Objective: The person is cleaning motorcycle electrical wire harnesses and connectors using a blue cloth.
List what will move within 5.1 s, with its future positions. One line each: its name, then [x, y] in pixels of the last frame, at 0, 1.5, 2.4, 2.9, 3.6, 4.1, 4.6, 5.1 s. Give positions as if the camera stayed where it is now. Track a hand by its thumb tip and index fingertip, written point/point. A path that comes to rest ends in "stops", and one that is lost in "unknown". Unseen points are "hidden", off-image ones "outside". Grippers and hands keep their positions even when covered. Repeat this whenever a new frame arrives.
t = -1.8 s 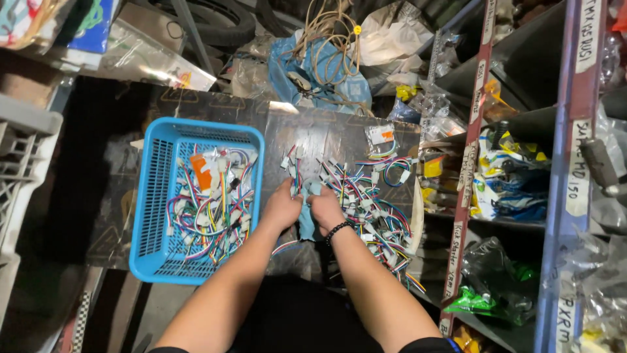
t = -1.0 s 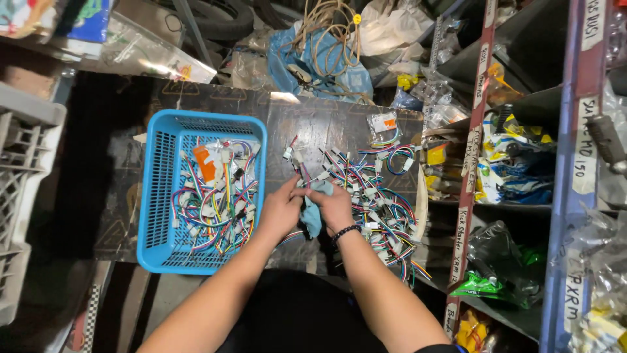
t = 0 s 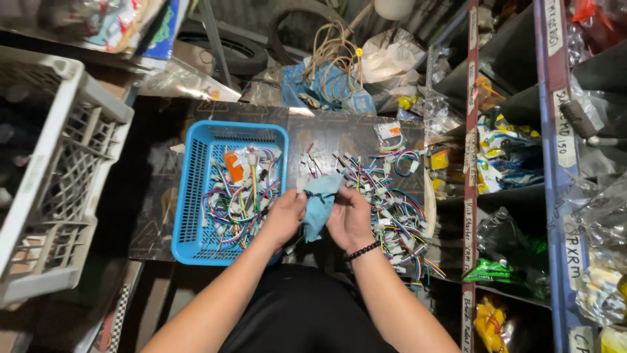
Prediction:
light blue cloth: [319, 204] [301, 220] [311, 210] [319, 209] [313, 212] [314, 206] [316, 210] [313, 212]
wire harness with white connectors: [302, 186] [293, 195] [307, 192] [315, 192] [304, 193] [305, 192] [308, 189] [311, 187]
left hand: [304, 195]/[306, 211] [295, 208]/[299, 222] [306, 199]/[310, 212] [314, 202]/[318, 214] [307, 201]/[308, 206] [308, 208]/[310, 207] [303, 195]/[306, 195] [306, 196]/[307, 188]
right hand: [338, 187]/[332, 179] [292, 194]/[290, 195] [306, 194]/[305, 193] [314, 196]/[311, 189] [315, 195]/[314, 199] [302, 189]/[300, 197] [345, 180]/[307, 184] [312, 196]/[306, 188]

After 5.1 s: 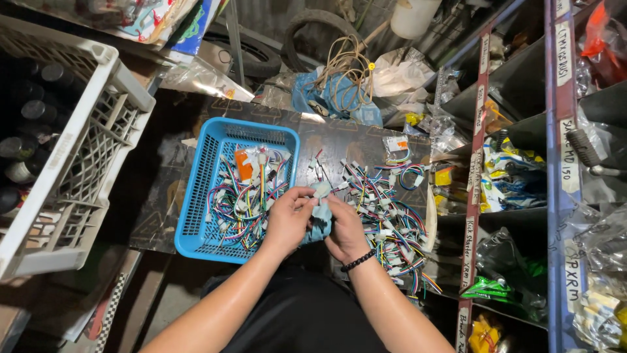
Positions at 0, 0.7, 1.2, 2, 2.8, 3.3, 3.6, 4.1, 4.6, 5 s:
light blue cloth: [320, 218] [316, 211] [319, 213] [314, 221] [317, 216] [314, 215] [318, 223] [342, 221] [334, 223] [321, 226]
wire harness with white connectors: [319, 193] [320, 189] [316, 192] [316, 197] [317, 194] [318, 192] [318, 193] [333, 198] hidden hidden
left hand: [314, 202]/[315, 194] [312, 199]/[313, 189] [311, 203]/[311, 194] [311, 206]/[312, 198] [306, 212]/[318, 204] [313, 204]/[313, 197] [313, 201]/[317, 199] [335, 210]/[330, 206] [327, 206]/[335, 207] [320, 195]/[326, 208]
right hand: [321, 201]/[315, 193] [321, 196]/[319, 190] [320, 196]/[315, 187] [320, 204]/[314, 196] [321, 195]/[316, 193] [319, 196]/[313, 192] [322, 197]/[313, 188] [343, 197]/[334, 193] [342, 189]/[327, 189] [332, 189]/[319, 186]

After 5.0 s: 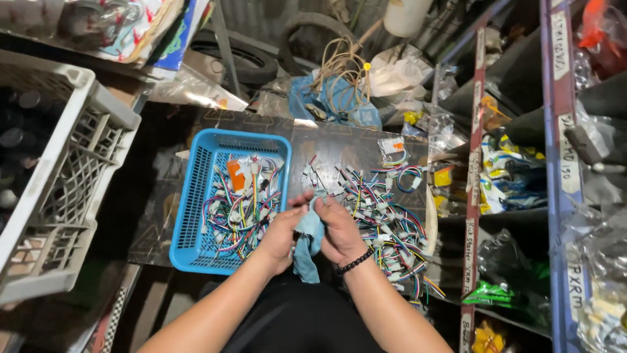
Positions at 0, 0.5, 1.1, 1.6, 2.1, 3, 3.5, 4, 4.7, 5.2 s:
light blue cloth: [309, 235] [310, 238] [299, 231] [298, 234] [298, 235] [299, 228] [307, 220] [305, 224] [296, 231] [306, 217]
left hand: [308, 203]/[316, 216] [302, 209]/[306, 225] [299, 214]/[298, 213] [302, 213]/[304, 214] [296, 212]/[299, 206] [297, 214]/[299, 207] [295, 212]/[292, 206] [292, 211]/[293, 206] [286, 203]/[290, 199] [295, 208]/[296, 203]
right hand: [318, 197]/[306, 195] [321, 197]/[306, 200] [321, 190]/[297, 197] [307, 194]/[296, 202] [303, 192]/[292, 197] [304, 198]/[295, 196] [300, 203]/[306, 187] [306, 198]/[304, 193] [319, 190]/[300, 188] [320, 193]/[312, 200]

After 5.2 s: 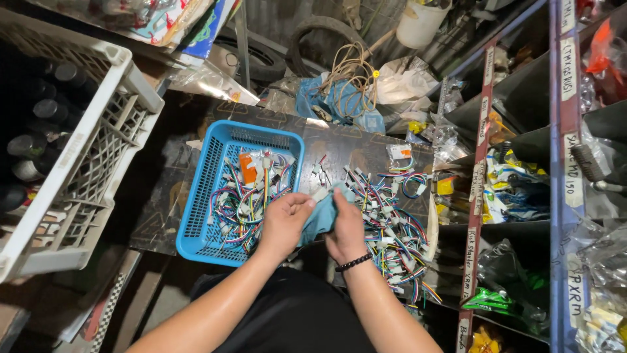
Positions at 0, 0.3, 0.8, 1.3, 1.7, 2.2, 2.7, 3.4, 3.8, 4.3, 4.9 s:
light blue cloth: [322, 214] [321, 211] [323, 208] [299, 219] [296, 228] [327, 249] [331, 240] [328, 221] [334, 217] [322, 229] [323, 224]
wire harness with white connectors: [317, 197] [311, 200] [296, 215] [263, 202] [280, 202] [283, 205] [283, 205] [283, 205] hidden hidden hidden
left hand: [312, 205]/[313, 200] [310, 210]/[312, 202] [304, 217]/[303, 217] [279, 210]/[269, 191] [284, 212]/[281, 201] [323, 226]/[319, 212] [329, 216]/[320, 204] [322, 200]/[325, 192] [326, 198]/[325, 189] [313, 199]/[319, 204] [319, 214]/[326, 219]
right hand: [338, 191]/[329, 198] [323, 188]/[314, 193] [330, 191]/[326, 195] [304, 191]/[310, 199] [298, 203]/[299, 208] [334, 224]/[335, 228] [340, 211]/[337, 205] [332, 194]/[328, 192] [339, 193]/[333, 189] [352, 193]/[347, 194] [336, 191]/[324, 203]

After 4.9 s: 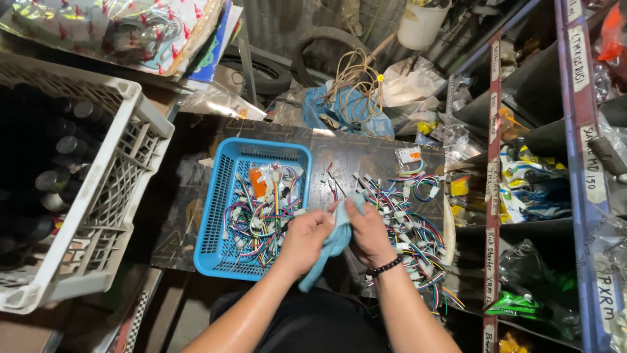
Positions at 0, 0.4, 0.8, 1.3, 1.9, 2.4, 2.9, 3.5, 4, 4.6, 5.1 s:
light blue cloth: [335, 233] [334, 227] [337, 230] [333, 236] [327, 237] [345, 220] [355, 211] [321, 222] [323, 218] [332, 206] [332, 205]
wire harness with white connectors: [329, 209] [328, 198] [335, 204] [331, 208] [324, 211] [315, 210] [330, 220] [335, 223] [325, 216] [320, 213] [319, 214]
left hand: [331, 223]/[338, 227] [316, 202]/[333, 204] [329, 212]/[340, 220] [328, 218]/[339, 227] [320, 222]/[329, 231] [304, 204]/[319, 222] [308, 206]/[327, 225] [333, 221]/[334, 251] [323, 223]/[332, 226] [323, 221]/[330, 212] [314, 217]/[325, 221]
right hand: [346, 199]/[335, 211] [358, 199]/[338, 193] [341, 207]/[340, 208] [333, 216]/[328, 211] [328, 215]/[326, 220] [372, 196]/[368, 198] [381, 189]/[364, 191] [351, 197]/[338, 217] [332, 210]/[325, 210] [334, 207]/[333, 197] [325, 216]/[330, 211]

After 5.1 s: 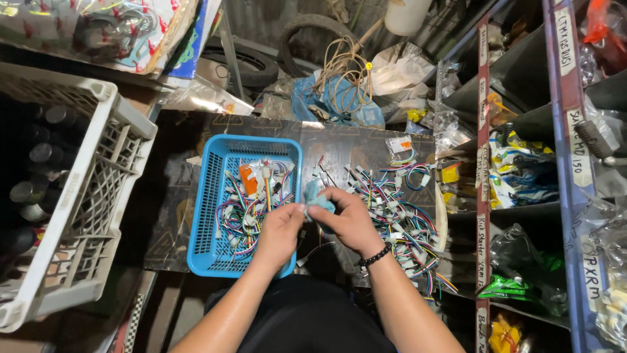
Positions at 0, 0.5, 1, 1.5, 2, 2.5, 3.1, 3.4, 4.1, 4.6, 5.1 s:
light blue cloth: [317, 200] [321, 205] [326, 211] [326, 207] [330, 205] [336, 197] [325, 210] [321, 207] [312, 206] [321, 210] [313, 205]
wire harness with white connectors: [305, 210] [312, 208] [310, 195] [319, 198] [318, 199] [321, 198] [315, 203] [308, 203] [301, 206] [307, 192] [301, 192]
left hand: [300, 212]/[312, 216] [308, 206]/[315, 213] [301, 203]/[309, 198] [315, 209]/[316, 196] [313, 208]/[315, 198] [314, 205]/[317, 197] [312, 213]/[314, 194] [307, 207]/[310, 193] [303, 204]/[311, 206] [299, 201]/[304, 199] [289, 205]/[297, 200]
right hand: [310, 212]/[315, 206] [315, 217]/[335, 216] [341, 193]/[334, 195] [345, 190]/[339, 196] [322, 202]/[331, 192] [358, 181]/[360, 182] [326, 197]/[322, 190] [322, 201]/[317, 185] [303, 198]/[306, 201] [336, 184]/[328, 202] [337, 166]/[323, 196]

